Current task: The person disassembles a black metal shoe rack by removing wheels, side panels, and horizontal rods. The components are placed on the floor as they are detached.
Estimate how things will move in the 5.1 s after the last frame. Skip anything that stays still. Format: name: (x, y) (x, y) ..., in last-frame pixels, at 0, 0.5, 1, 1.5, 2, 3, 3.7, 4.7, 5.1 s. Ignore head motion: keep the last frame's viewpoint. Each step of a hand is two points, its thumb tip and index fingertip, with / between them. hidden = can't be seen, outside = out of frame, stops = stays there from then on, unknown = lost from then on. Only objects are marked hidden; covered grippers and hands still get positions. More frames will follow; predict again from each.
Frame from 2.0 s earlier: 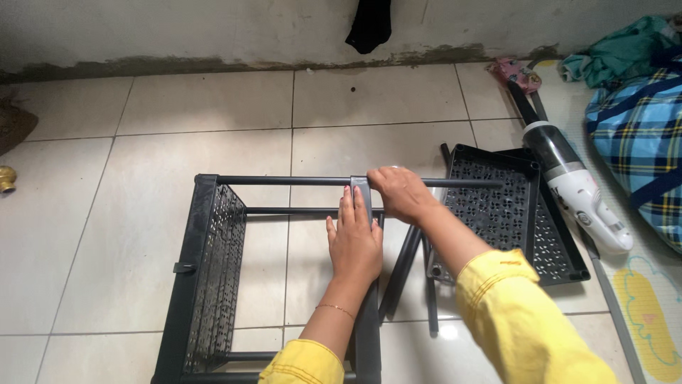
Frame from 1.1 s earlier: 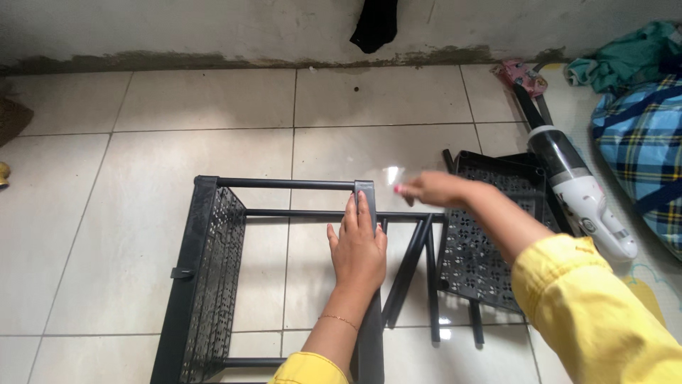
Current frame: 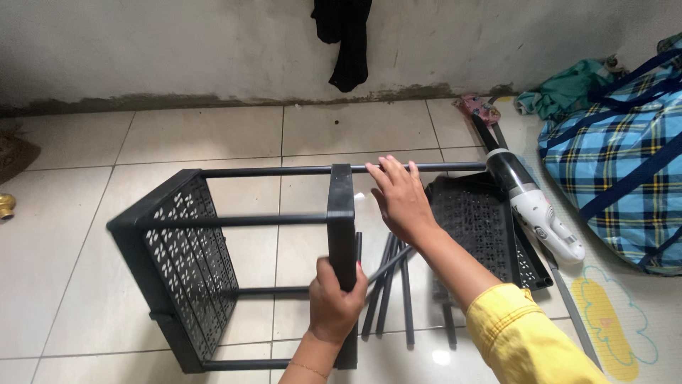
black rack end shelf with four rods: (183, 267) (167, 280) (176, 267) (183, 258) (179, 261) (197, 250) (231, 233) (236, 234) (226, 251)
black perforated shelf tray: (342, 261) (345, 269) (346, 269) (352, 262) (351, 264) (362, 248) (387, 227) (394, 229) (398, 259)
black metal rod: (420, 167) (433, 189) (442, 202) (443, 194) (473, 178) (398, 284) hidden hidden hidden
left hand: (360, 267)/(341, 263) (314, 300)/(282, 298) (359, 215)/(346, 182) (361, 222)/(349, 184) (359, 221)/(346, 185) (360, 196)/(352, 162) (391, 281)/(373, 270) (386, 261)/(382, 251) (389, 213)/(383, 197)
right hand: (373, 190)/(369, 163) (364, 198)/(367, 185) (371, 203)/(364, 183) (369, 200)/(366, 188) (392, 173)/(390, 181) (370, 202)/(375, 184) (382, 217)/(408, 181) (387, 197)/(410, 166) (394, 245)/(416, 205)

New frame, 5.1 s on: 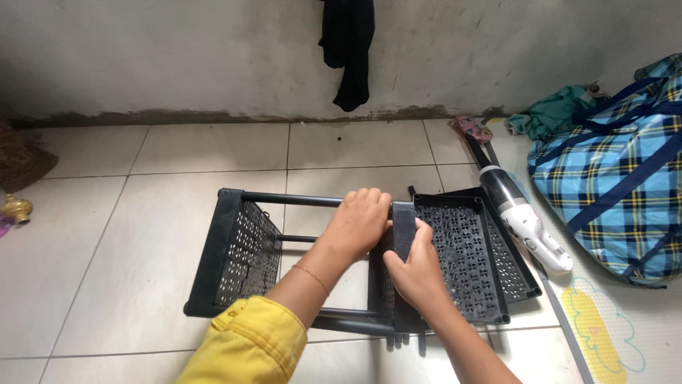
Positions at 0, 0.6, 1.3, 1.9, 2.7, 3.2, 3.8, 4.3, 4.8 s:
black rack end shelf with four rods: (240, 254) (232, 274) (248, 241) (263, 245) (256, 277) (255, 306) (254, 289) (265, 214) (257, 229)
black perforated shelf tray: (396, 267) (398, 280) (391, 256) (388, 249) (398, 293) (400, 311) (407, 298) (414, 235) (411, 236)
left hand: (389, 224)/(383, 209) (391, 224)/(382, 215) (393, 215)/(381, 225) (383, 280)/(379, 282) (384, 228)/(386, 203) (384, 240)/(386, 234) (404, 222)/(398, 214) (395, 254)/(400, 236) (403, 235)/(386, 230)
right hand: (393, 252)/(414, 218) (392, 229)/(392, 205) (390, 245)/(399, 230) (381, 261)/(407, 233) (390, 260)/(407, 213) (385, 250)/(391, 227) (403, 223)/(408, 208) (421, 246)/(429, 240) (403, 203)/(421, 162)

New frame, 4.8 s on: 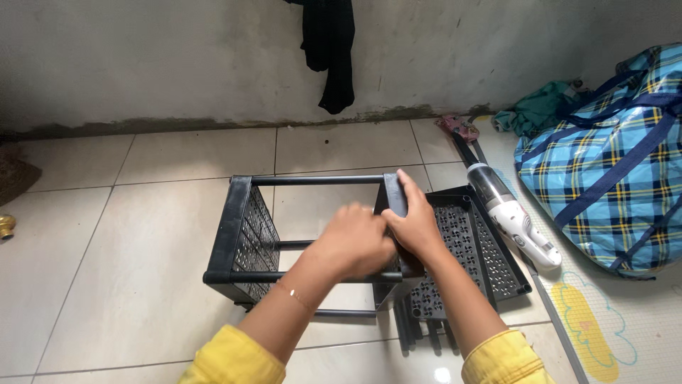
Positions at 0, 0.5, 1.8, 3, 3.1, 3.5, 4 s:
black rack end shelf with four rods: (245, 241) (241, 255) (237, 275) (234, 273) (234, 273) (234, 273) (252, 279)
black perforated shelf tray: (394, 241) (399, 266) (429, 234) (460, 241) (460, 239) (449, 262) (449, 262)
left hand: (386, 241)/(370, 237) (381, 204)/(383, 193) (398, 223)/(410, 195) (448, 279)/(446, 243) (451, 272)/(451, 239) (414, 258)/(411, 221) (252, 253)/(229, 223)
right hand: (386, 209)/(402, 168) (391, 220)/(397, 185) (474, 235)/(498, 217) (488, 274)/(502, 266) (483, 262)/(494, 253) (430, 247)/(440, 231) (293, 301)/(302, 276)

